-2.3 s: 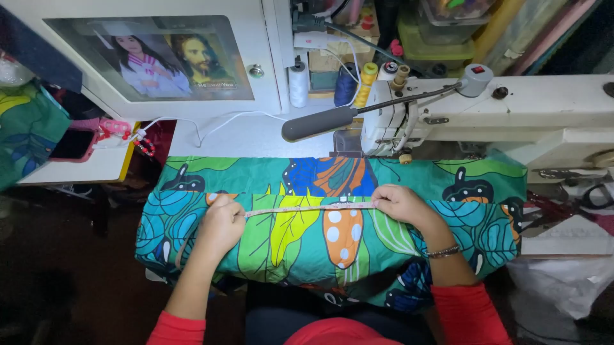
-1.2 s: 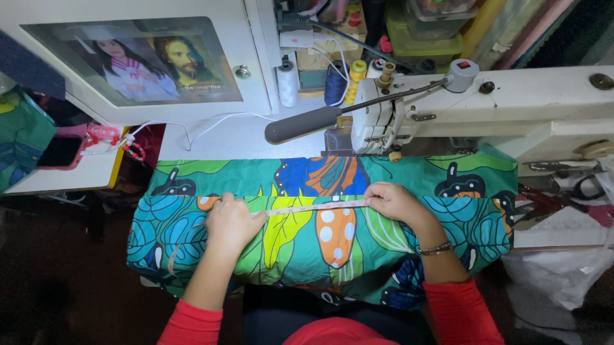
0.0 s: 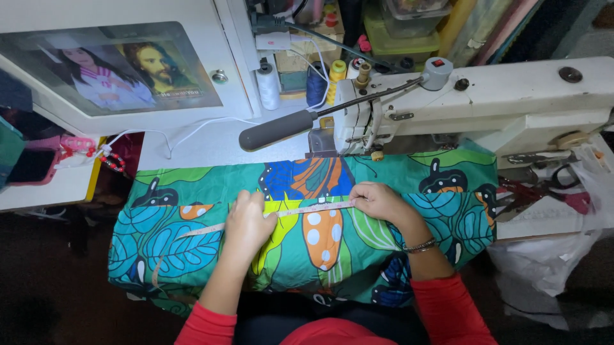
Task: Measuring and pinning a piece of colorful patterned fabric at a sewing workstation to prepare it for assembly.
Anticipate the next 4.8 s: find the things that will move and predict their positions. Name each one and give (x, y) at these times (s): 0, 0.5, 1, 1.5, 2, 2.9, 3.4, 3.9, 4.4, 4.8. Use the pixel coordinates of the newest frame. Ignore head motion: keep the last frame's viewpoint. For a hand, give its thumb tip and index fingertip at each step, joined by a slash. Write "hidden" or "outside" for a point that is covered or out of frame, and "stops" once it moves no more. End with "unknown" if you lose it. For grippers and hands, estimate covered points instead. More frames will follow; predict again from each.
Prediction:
green leaf and butterfly print fabric: (307, 222) (307, 222) (307, 222) (307, 222) (307, 222) (298, 231) (302, 230) (306, 235) (302, 227) (308, 228)
pale measuring tape: (290, 212) (296, 211) (312, 207) (326, 205) (270, 215) (294, 213) (298, 223) (304, 227) (275, 203) (280, 200)
left hand: (275, 216)/(261, 210) (288, 214)/(277, 210) (314, 210)/(292, 203) (327, 208)/(306, 196) (330, 213)/(316, 202) (246, 236)/(238, 237) (275, 242)/(268, 227) (276, 265)/(269, 260) (157, 207)/(156, 203) (209, 218)/(182, 208)
right hand: (354, 202)/(354, 204) (353, 202)/(354, 204) (353, 202)/(355, 204) (354, 202)/(355, 204) (351, 203)/(351, 203) (384, 198)/(383, 182) (304, 236)/(303, 208) (325, 210)/(333, 213) (339, 203)/(344, 203) (355, 201)/(353, 187)

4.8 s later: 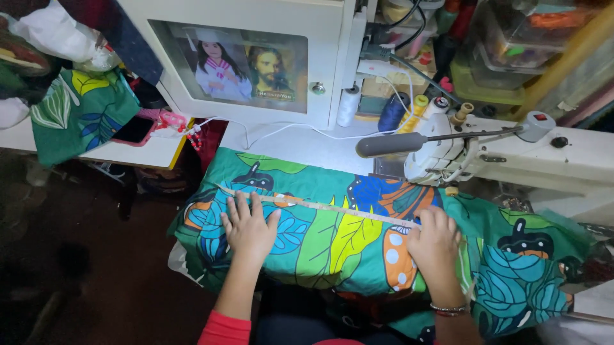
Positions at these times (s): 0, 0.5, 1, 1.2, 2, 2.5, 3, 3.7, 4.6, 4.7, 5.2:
pale measuring tape: (345, 211) (314, 202) (312, 201) (314, 201) (315, 199) (321, 202) (326, 203) (354, 209) (340, 204) stops
left hand: (278, 211)/(254, 196) (270, 205)/(250, 189) (269, 203)/(245, 187) (274, 202)/(246, 187) (289, 194)/(241, 186) (289, 193)/(243, 185) (308, 205)/(307, 184) (327, 229)/(323, 204) stops
right hand: (417, 230)/(418, 216) (323, 235)/(323, 207) (323, 235)/(321, 207) (324, 236)/(322, 207) (325, 236)/(321, 207) (329, 237)/(326, 208) (333, 235)/(329, 206) (531, 212)/(531, 203) (514, 172)/(511, 173) (516, 170)/(514, 172) (524, 170)/(522, 170)

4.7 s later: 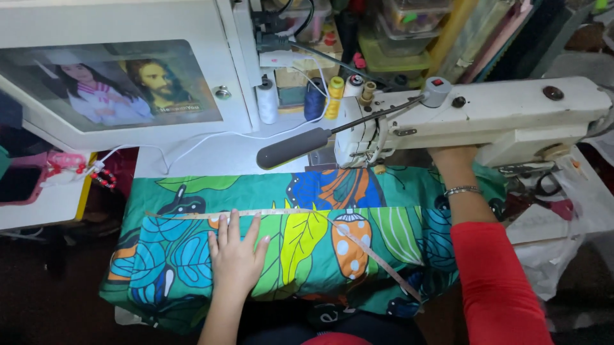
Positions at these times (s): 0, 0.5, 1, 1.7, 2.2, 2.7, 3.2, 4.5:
pale measuring tape: (274, 211) (270, 213) (264, 209) (227, 217) (221, 214) (227, 212) (223, 209) (254, 230)
left hand: (268, 239)/(258, 215) (268, 239)/(258, 216) (268, 239)/(260, 219) (268, 241)/(260, 222) (268, 241)/(259, 223) (269, 241)/(260, 225) (268, 241)/(260, 225) (244, 245)/(235, 225)
right hand: (432, 134)/(431, 136) (438, 133)/(436, 134) (416, 188)/(411, 183) (260, 212)/(257, 214) (260, 214)/(259, 217) (257, 209)/(259, 211) (258, 206)/(261, 207) (282, 229)/(283, 231)

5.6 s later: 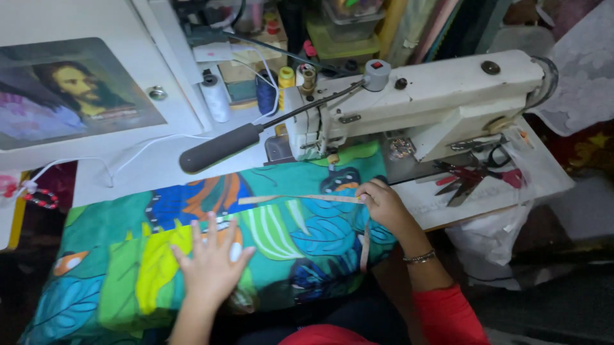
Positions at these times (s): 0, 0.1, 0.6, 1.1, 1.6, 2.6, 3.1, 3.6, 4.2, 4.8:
green leaf and butterfly print fabric: (219, 244) (208, 244) (196, 251) (197, 252) (197, 254) (209, 249) stops
pale measuring tape: (336, 198) (344, 200) (357, 221) (339, 243) (282, 241) (282, 241) (287, 236) (296, 221) (284, 217) (271, 220)
left hand: (254, 249)/(233, 220) (232, 250)/(212, 221) (255, 253)/(245, 221) (297, 260)/(286, 224) (294, 262)/(284, 230) (290, 258)/(281, 231) (292, 259)/(279, 232) (301, 252)/(283, 223) (281, 253)/(256, 230) (267, 256)/(239, 236)
right hand: (364, 196)/(358, 197) (369, 203)/(361, 203) (359, 213)/(349, 211) (347, 213)/(348, 215) (320, 228)/(318, 223) (391, 215)/(385, 210) (338, 243)/(321, 236) (340, 214)/(334, 218) (334, 206)/(327, 208) (327, 206)/(319, 204)

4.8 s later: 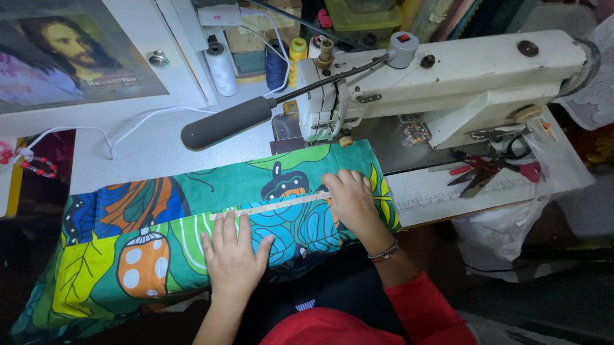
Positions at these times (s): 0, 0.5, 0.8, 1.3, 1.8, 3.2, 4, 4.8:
pale measuring tape: (286, 203) (276, 205) (275, 206) (271, 204) (245, 222) (234, 222) (171, 271) hidden
right hand: (336, 189)/(328, 187) (331, 187)/(327, 187) (329, 186)/(327, 187) (323, 184)/(328, 182) (336, 184)/(341, 186) (339, 179)/(346, 178) (213, 209)/(211, 209) (208, 215)/(208, 216)

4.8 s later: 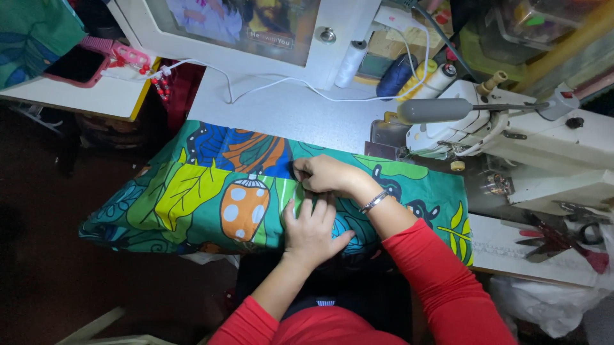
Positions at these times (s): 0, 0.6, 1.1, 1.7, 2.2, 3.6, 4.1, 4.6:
green leaf and butterfly print fabric: (280, 198) (280, 198) (280, 198) (280, 198) (280, 198) (293, 196) (294, 199) (293, 207)
pale measuring tape: hidden hidden hidden (346, 197) (343, 183) (337, 197) hidden hidden
left hand: (350, 230)/(332, 198) (349, 229)/(332, 199) (352, 229)/(334, 202) (356, 233)/(336, 199) (320, 213)/(308, 195) (323, 217)/(312, 192) (329, 220)/(312, 185) (322, 212)/(301, 203)
right hand: (307, 183)/(304, 184) (308, 180)/(301, 178) (308, 182)/(297, 185) (334, 166)/(327, 167) (356, 179)/(353, 177) (335, 173)/(341, 176) (418, 194)/(412, 194) (425, 198)/(422, 200)

